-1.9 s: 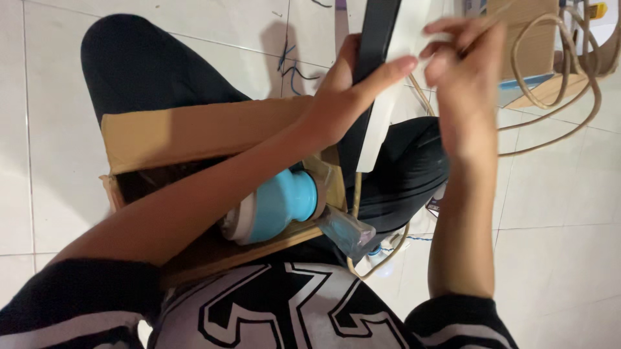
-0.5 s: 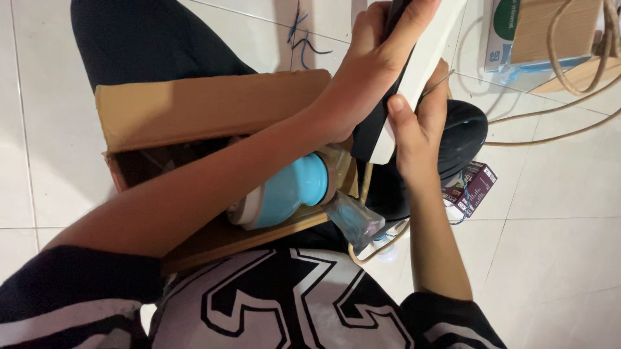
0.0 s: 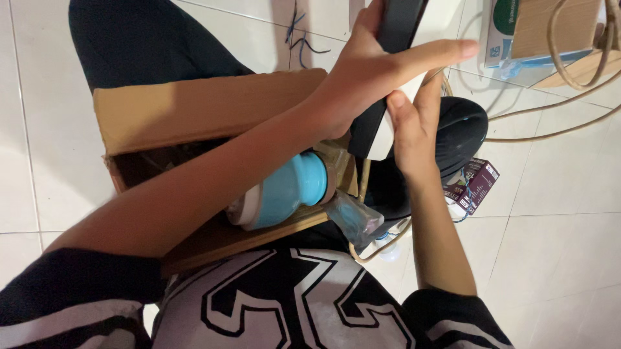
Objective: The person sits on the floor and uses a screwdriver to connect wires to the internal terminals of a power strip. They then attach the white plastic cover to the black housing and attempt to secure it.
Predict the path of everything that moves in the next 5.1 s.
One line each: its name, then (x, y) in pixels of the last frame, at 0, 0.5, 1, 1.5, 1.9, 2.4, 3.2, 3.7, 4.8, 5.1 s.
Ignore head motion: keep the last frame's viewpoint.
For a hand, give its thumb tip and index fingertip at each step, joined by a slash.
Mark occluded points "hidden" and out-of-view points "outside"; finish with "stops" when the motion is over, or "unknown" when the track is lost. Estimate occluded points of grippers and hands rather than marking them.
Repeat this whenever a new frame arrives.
black power strip housing: (390, 58) (389, 7) (485, 46) (494, 51) (490, 23) (505, 29) (462, 56) (459, 60) (473, 66) (467, 62)
white power strip cover: (419, 48) (421, 22) (499, 85) (520, 83) (499, 69) (510, 73) (493, 84) (507, 80) (515, 87) (510, 88)
screwdriver: (474, 46) outside outside outside outside outside (543, 79) (547, 84) (542, 117) (535, 119)
left hand: (468, 62)/(443, 10) (429, 74)/(427, 49) (438, 157)/(466, 76) (476, 136)/(506, 17) (504, 86)/outside (500, 102)/outside (445, 92)/outside (449, 107)/(469, 4) (469, 125)/(489, 16) (459, 114)/(482, 13)
right hand: (398, 96)/(424, 43) (453, 93)/(421, 56) outside outside outside outside/(562, 10) (470, 129)/(509, 28) (486, 123)/(503, 30) (487, 127)/(509, 46) (493, 128)/(509, 35)

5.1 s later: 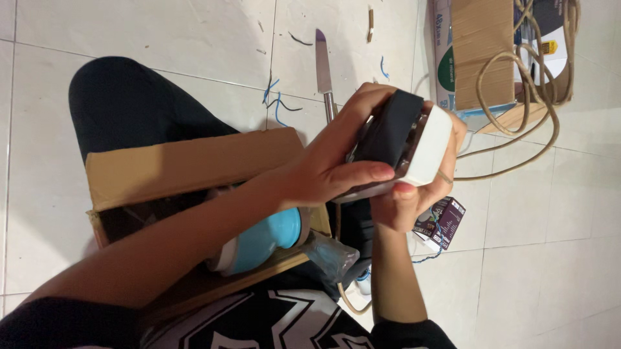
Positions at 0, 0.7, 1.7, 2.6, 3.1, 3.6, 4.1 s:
black power strip housing: (388, 136) (389, 148) (390, 150) (380, 143) (385, 147) (388, 152) (337, 112)
white power strip cover: (422, 153) (427, 164) (432, 168) (427, 174) (434, 174) (434, 176) (435, 179)
screwdriver: (443, 176) (451, 189) (453, 199) (468, 205) (467, 208) (460, 211) (502, 218)
left hand: (388, 175)/(393, 100) (395, 196)/(398, 117) (400, 197)/(402, 112) (389, 190)/(385, 107) (392, 195)/(391, 112) (392, 200)/(395, 117) (324, 100)/(342, 60)
right hand: (408, 189)/(420, 110) (409, 207)/(417, 127) (416, 205)/(431, 136) (434, 211)/(462, 142) (431, 210)/(462, 145) (425, 209)/(445, 141) (463, 204)/(499, 153)

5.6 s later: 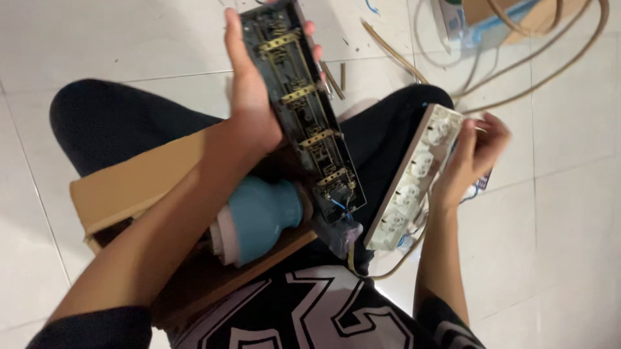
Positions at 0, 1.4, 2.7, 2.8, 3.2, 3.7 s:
black power strip housing: (302, 109) (298, 112) (291, 106) stops
white power strip cover: (414, 177) (341, 216) stops
left hand: (220, 10)/(305, 18) (219, 10)/(300, 24) (208, 9)/(289, 19) (209, 8)/(290, 23) (212, 9)/(289, 34) (212, 10)/(292, 25)
right hand: (477, 121)/(477, 118) (295, 21)/(307, 33) (287, 40)/(292, 27) (287, 34)/(295, 19) (290, 28)/(298, 28) (288, 30)/(300, 32)

